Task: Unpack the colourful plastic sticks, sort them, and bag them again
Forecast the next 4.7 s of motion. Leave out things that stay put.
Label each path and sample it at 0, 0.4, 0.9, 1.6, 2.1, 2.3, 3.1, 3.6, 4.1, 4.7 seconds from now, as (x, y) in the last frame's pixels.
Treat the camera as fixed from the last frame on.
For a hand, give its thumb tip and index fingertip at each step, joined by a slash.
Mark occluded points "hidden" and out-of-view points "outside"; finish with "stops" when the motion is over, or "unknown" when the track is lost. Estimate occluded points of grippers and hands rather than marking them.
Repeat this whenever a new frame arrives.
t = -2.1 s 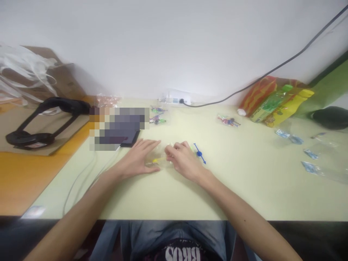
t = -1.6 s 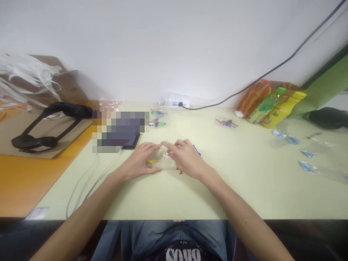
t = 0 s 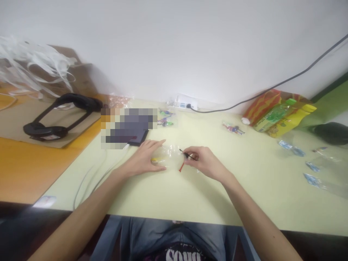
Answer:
black plastic stick: (186, 154) (180, 154) (174, 154) (178, 154) (170, 155) (169, 154) (167, 152) (162, 157) (161, 158) (158, 157)
right hand: (186, 162)/(182, 158) (187, 158)/(185, 163) (183, 159)/(169, 155) (184, 157)/(175, 156) (174, 157)/(172, 157) (177, 155)/(171, 156) (176, 154)/(169, 151) (171, 156)/(169, 161) (170, 156)/(170, 158) (168, 155)/(167, 157)

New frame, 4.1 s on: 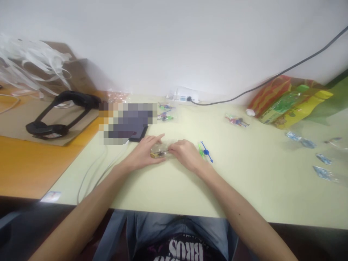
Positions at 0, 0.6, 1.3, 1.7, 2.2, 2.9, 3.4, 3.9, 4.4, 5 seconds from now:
clear plastic bag: (163, 150) (162, 151) (161, 150) (161, 150) (161, 151) (162, 151) (162, 150) (170, 151) stops
red plastic stick: (179, 159) (179, 159) (179, 159) (179, 159) (179, 159) (179, 159) (179, 159) (179, 159) (186, 153) (189, 139)
right hand: (169, 151)/(170, 153) (168, 150)/(167, 153) (169, 149)/(166, 152) (170, 150)/(167, 152) (170, 150)/(167, 152) (169, 150)/(166, 152) (169, 149)/(164, 149) (194, 152)/(195, 148) (183, 151)/(184, 153) (187, 142)/(182, 137)

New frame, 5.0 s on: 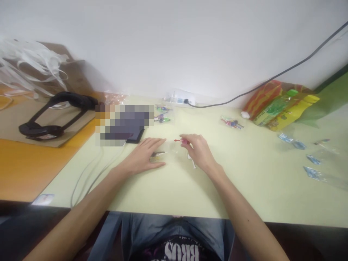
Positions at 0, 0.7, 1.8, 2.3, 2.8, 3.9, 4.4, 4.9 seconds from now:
red plastic stick: (184, 141) (183, 144) (178, 144) (177, 148) (178, 143) (158, 157) (156, 155) (160, 151)
right hand: (183, 143)/(178, 138) (182, 146)/(182, 145) (186, 143)/(184, 146) (184, 145)/(181, 150) (191, 142)/(184, 142) (163, 157)/(161, 157) (170, 152)/(168, 139) (170, 139)/(169, 140)

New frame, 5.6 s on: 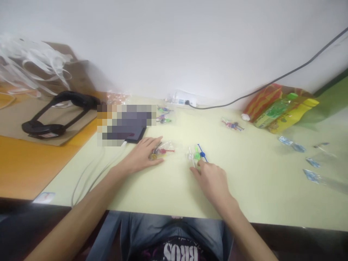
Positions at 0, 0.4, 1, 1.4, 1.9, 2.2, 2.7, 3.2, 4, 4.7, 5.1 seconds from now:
red plastic stick: (163, 152) (164, 152) (163, 152) (163, 152) (161, 155) (158, 154) (158, 154) (158, 154) (158, 153) (157, 154) (155, 154)
white plastic stick: (191, 156) (190, 155) (191, 155) (185, 144) (168, 148) (166, 149) (167, 149) (166, 148) (163, 148) (163, 153) (164, 151)
blue plastic stick: (202, 154) (202, 154) (202, 154) (202, 154) (202, 154) (202, 154) (203, 156) (203, 157) (166, 146) (160, 148) (155, 149)
right hand: (196, 169)/(201, 172) (199, 167)/(199, 169) (210, 158)/(204, 160) (201, 141)/(195, 143) (177, 145)/(172, 146) (198, 140)/(195, 141) (204, 159)/(210, 159) (210, 156)/(211, 163) (175, 143)/(175, 145) (166, 149)/(164, 150) (186, 146)/(190, 145)

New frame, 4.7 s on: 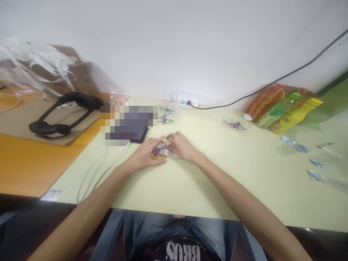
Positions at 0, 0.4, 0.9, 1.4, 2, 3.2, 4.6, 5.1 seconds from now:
clear plastic bag: (164, 150) (167, 150) (168, 150) (168, 151) (164, 155) (180, 154) stops
yellow plastic stick: (156, 157) (154, 157) (155, 156) (155, 158) (156, 160) (180, 161) (179, 163) (181, 160)
black plastic stick: hidden hidden hidden hidden hidden (170, 160) (176, 166) (178, 166)
red plastic stick: (159, 154) (157, 153) (158, 153) (157, 154) hidden (177, 158) (174, 163) (175, 162)
blue plastic stick: (162, 147) (158, 148) (160, 148) (161, 149) hidden (188, 148) (188, 152) (185, 153)
green plastic stick: (199, 156) (199, 156) (195, 154) (185, 149) (161, 153) (184, 152) (181, 151) (182, 150)
left hand: (166, 160)/(167, 137) (166, 160)/(166, 136) (165, 160)/(166, 136) (165, 161)/(167, 137) (166, 163)/(169, 141) (190, 142)/(185, 144) (183, 134)/(175, 140) (181, 130)/(176, 138)
right hand: (167, 148)/(166, 150) (188, 146)/(191, 144) (204, 158)/(204, 162) (201, 148)/(194, 151) (172, 154)/(169, 156) (198, 136)/(194, 135) (194, 142)/(197, 145) (196, 141)/(195, 134)

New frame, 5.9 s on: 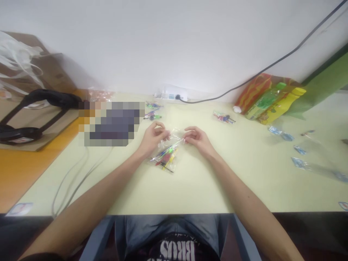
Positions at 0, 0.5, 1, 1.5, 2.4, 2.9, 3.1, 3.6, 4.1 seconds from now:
left hand: (171, 132)/(164, 130) (170, 132)/(163, 128) (169, 131)/(162, 127) (168, 128)/(167, 130) (168, 130)/(166, 135) stops
right hand: (185, 138)/(186, 131) (183, 138)/(183, 134) (183, 137)/(185, 140) (185, 136)/(187, 139) (184, 137)/(187, 141) (183, 140)/(186, 143) (183, 140)/(186, 144) (184, 140)/(186, 145) (184, 142)/(185, 142)

